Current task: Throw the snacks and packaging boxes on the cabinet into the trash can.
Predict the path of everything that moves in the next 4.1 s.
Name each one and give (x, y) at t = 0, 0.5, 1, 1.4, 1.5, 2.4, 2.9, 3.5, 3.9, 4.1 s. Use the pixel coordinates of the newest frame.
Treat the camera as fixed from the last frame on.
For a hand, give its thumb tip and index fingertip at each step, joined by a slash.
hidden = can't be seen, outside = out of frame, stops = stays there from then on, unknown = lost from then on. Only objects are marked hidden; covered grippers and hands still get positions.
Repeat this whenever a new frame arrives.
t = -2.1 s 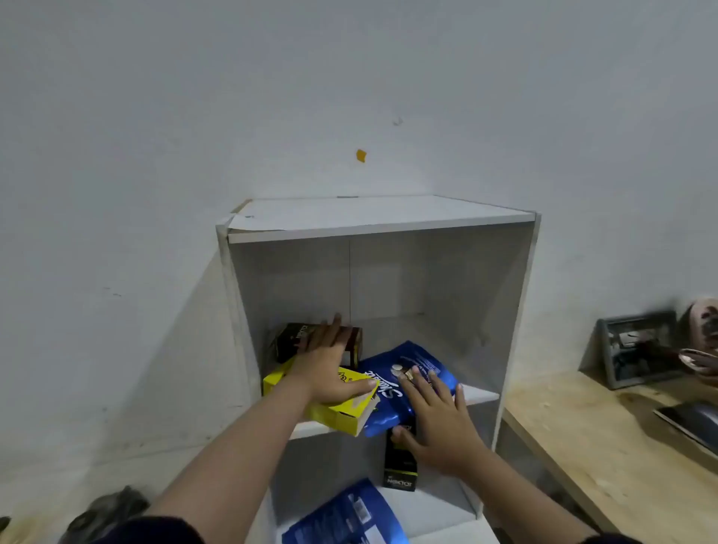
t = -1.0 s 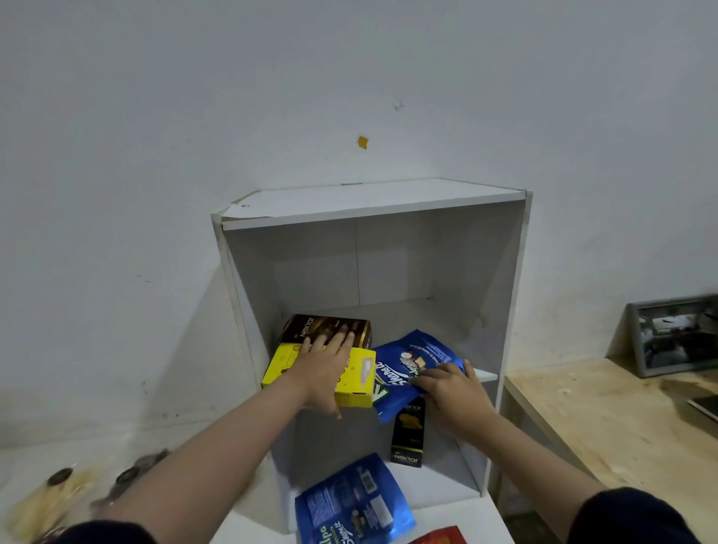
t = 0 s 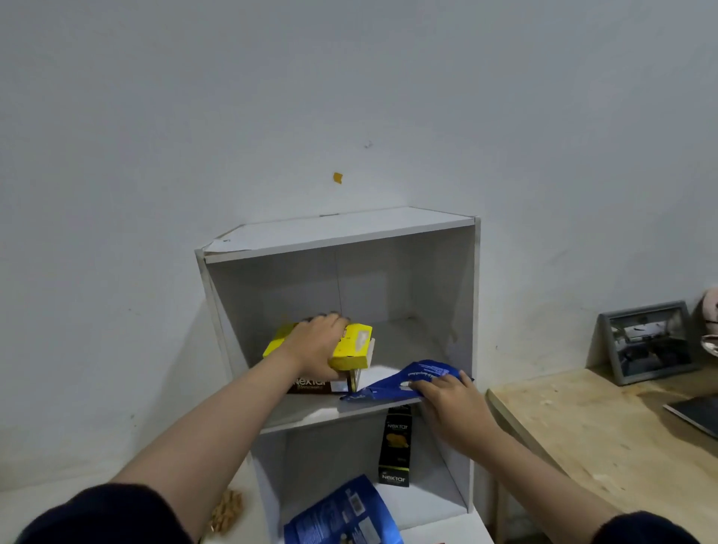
yellow snack box: (334, 345) (345, 356) (340, 343) (333, 344) (333, 344) (342, 348) (340, 340) (337, 323) (267, 423) outside
brown Nextar box: (319, 382) (319, 382) (319, 382) (319, 382) (319, 382) (323, 371) (327, 357) (353, 399) outside outside
blue Kalpa pouch: (406, 382) (410, 387) (404, 388) (404, 390) (405, 391) (399, 387) (403, 383) (421, 373) (367, 465) outside
left hand: (344, 376)/(347, 324) (331, 398)/(350, 332) (343, 370)/(340, 327) (330, 393)/(338, 338) (330, 389)/(337, 336) (330, 395)/(335, 346) (328, 386)/(333, 338) (348, 385)/(325, 338) (305, 495)/(250, 458) outside
right hand: (423, 397)/(407, 378) (435, 411)/(427, 407) (427, 411)/(419, 410) (421, 416)/(413, 399) (422, 416)/(414, 397) (418, 405)/(409, 393) (426, 402)/(419, 395) (456, 401)/(454, 393) (395, 467)/(397, 473) outside

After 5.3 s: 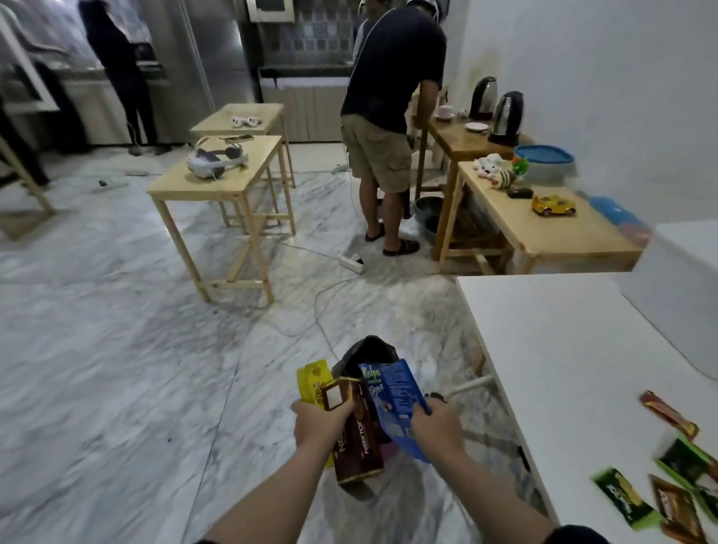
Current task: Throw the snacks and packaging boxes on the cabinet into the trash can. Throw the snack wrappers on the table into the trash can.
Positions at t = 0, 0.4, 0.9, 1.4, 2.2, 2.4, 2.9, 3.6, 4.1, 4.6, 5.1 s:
yellow snack box: (314, 384) (312, 369) (329, 361) (370, 395) stops
brown Nextar box: (353, 432) (352, 387) (358, 361) hidden hidden hidden hidden hidden hidden hidden hidden
blue Kalpa pouch: (397, 406) (410, 379) (393, 360) (390, 386) stops
left hand: (355, 398)/(310, 406) (354, 362)/(321, 370) (361, 342)/(331, 348) (366, 389)/(357, 388) (378, 369)/(368, 378) (382, 370)/(375, 378) (482, 417)/(471, 412) unknown
right hand: (417, 409)/(419, 424) (420, 383)/(410, 380) (395, 361)/(392, 358) (385, 393)/(389, 384) (394, 367)/(401, 361) (401, 371)/(412, 369) (525, 451)/(549, 454) unknown

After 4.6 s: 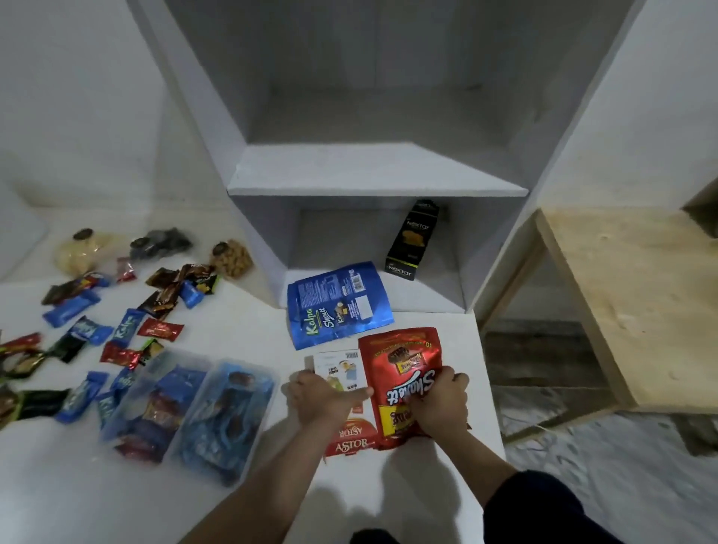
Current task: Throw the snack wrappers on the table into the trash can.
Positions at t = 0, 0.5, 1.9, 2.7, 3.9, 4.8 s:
blue Kalpa pouch: (338, 304) (338, 304) (385, 241) (381, 258) (337, 301) (182, 455)
black Nextar box: (412, 239) (412, 239) (412, 239) (424, 224) (372, 252) (215, 402)
white and red Astor box: (344, 402) (371, 411) (356, 414) (356, 416) (333, 434) outside
red Beng-Beng pouch: (402, 381) (394, 370) (390, 385) (391, 387) (370, 405) outside
left hand: (374, 387)/(314, 377) (383, 390)/(360, 383) (356, 387)/(347, 383) (356, 391)/(334, 388) (332, 402)/(309, 402) outside
right hand: (404, 396)/(437, 378) (403, 369)/(404, 367) (396, 252)/(416, 261) (395, 262)/(412, 265) (358, 302)/(367, 307) (183, 525)/(191, 499)

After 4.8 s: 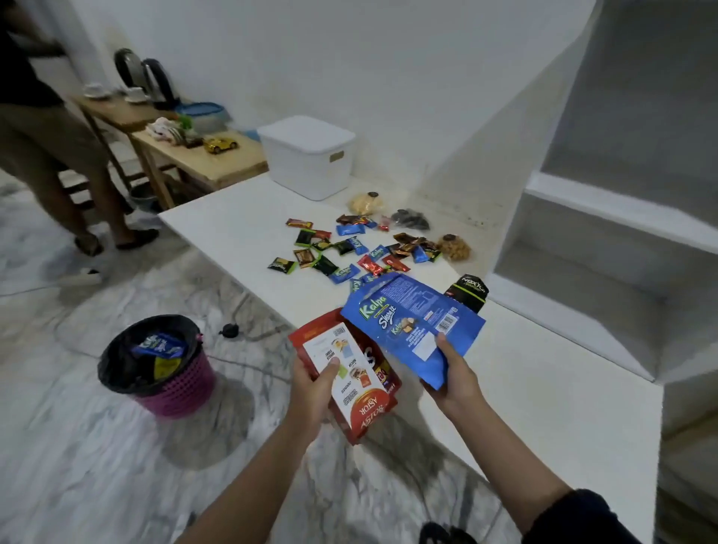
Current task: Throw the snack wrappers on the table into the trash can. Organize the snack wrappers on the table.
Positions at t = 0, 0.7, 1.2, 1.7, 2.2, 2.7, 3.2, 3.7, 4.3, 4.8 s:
blue Kalpa pouch: (411, 323) (211, 335) (156, 333) (162, 321) (148, 337) (150, 340) (150, 340) (150, 340) hidden hidden
black Nextar box: (466, 295) (212, 275) (135, 269) (133, 306) hidden hidden hidden hidden hidden hidden
white and red Astor box: (348, 378) (157, 388) (94, 360) (99, 333) (109, 333) hidden hidden hidden hidden hidden
red Beng-Beng pouch: (376, 365) (159, 411) (58, 360) (73, 337) (113, 341) hidden hidden hidden hidden hidden
left hand: (337, 364)/(325, 354) (137, 379)/(135, 385) (79, 351)/(69, 362) (91, 326)/(90, 339) (103, 338)/(107, 353) (107, 298)/(116, 316) (155, 240)/(158, 249) (259, 240)/(261, 246) (332, 221)/(332, 225) (354, 190)/(351, 191)
right hand: (432, 337)/(428, 336) (209, 326)/(214, 331) (144, 307)/(158, 321) (144, 298)/(155, 309) (146, 309)/(159, 324) (137, 282)/(135, 288) (172, 233)/(183, 240) (283, 242)/(296, 248) (356, 231)/(370, 234) (368, 201)/(371, 203)

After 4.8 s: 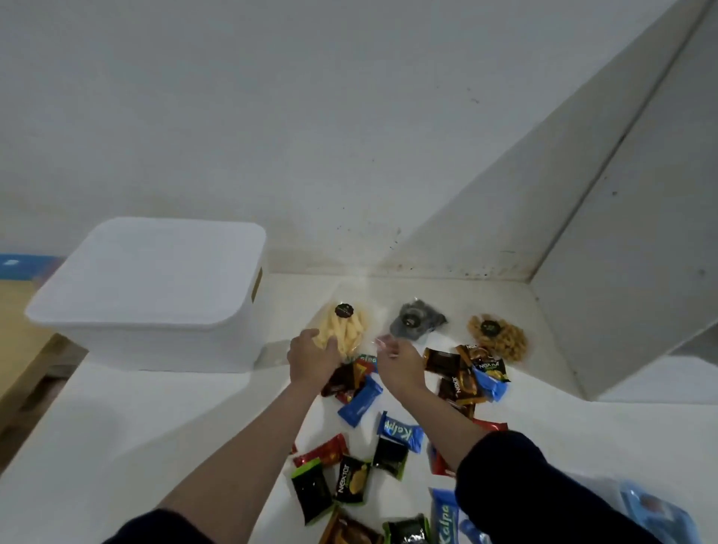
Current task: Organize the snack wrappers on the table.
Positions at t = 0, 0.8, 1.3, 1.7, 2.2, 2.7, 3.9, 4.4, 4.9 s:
clear bag of yellow snacks: (341, 326) (334, 316) (341, 334) (398, 357) (452, 382) (488, 392) (491, 420) stops
left hand: (333, 336)/(317, 332) (325, 334)/(305, 314) (316, 308)/(304, 291) (356, 293)/(359, 289) (404, 309)/(409, 303) (428, 309)/(438, 315) (482, 316)/(502, 333) (494, 324)/(505, 330) (495, 325)/(505, 330)
right hand: (380, 350)/(379, 346) (360, 306)/(377, 305) (388, 300)/(383, 305) (442, 308)/(442, 320) (505, 315)/(496, 309) (551, 317)/(550, 330) (516, 343)/(516, 341) (513, 342)/(525, 345) (515, 337)/(529, 344)

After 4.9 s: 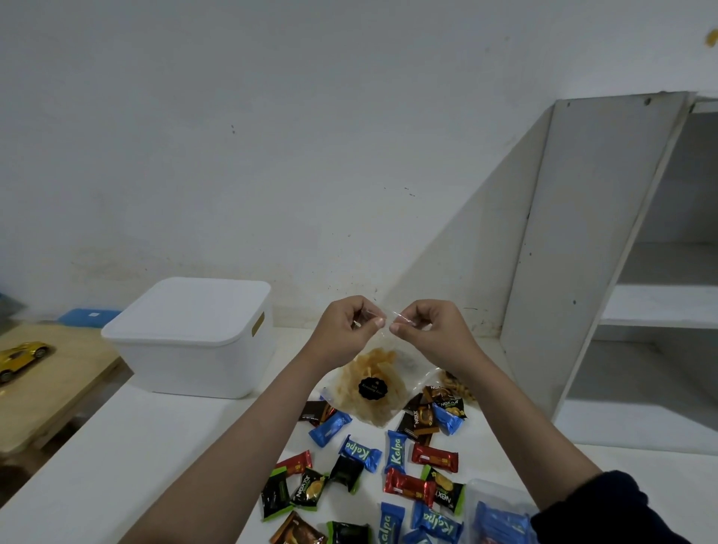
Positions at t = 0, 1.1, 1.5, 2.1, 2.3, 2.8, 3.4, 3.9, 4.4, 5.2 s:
clear bag of yellow snacks: (376, 379) (382, 380) (383, 383) (387, 388) (381, 385) (376, 380) (382, 386) (387, 380) (388, 379) (362, 405)
left hand: (382, 319)/(384, 320) (379, 319)/(378, 322) (389, 320)/(385, 324) (385, 323)/(386, 327) (393, 322)/(388, 325) (381, 317)/(375, 321) (390, 321)/(386, 327) (387, 319)/(383, 324) (367, 324)/(374, 325) (362, 354)/(368, 345)
right hand: (390, 324)/(395, 327) (397, 326)/(400, 330) (397, 324)/(398, 328) (401, 334)/(400, 336) (403, 332)/(396, 336) (399, 328)/(402, 329) (398, 329)/(396, 332) (403, 328)/(403, 313) (405, 326)/(409, 314) (403, 364)/(399, 343)

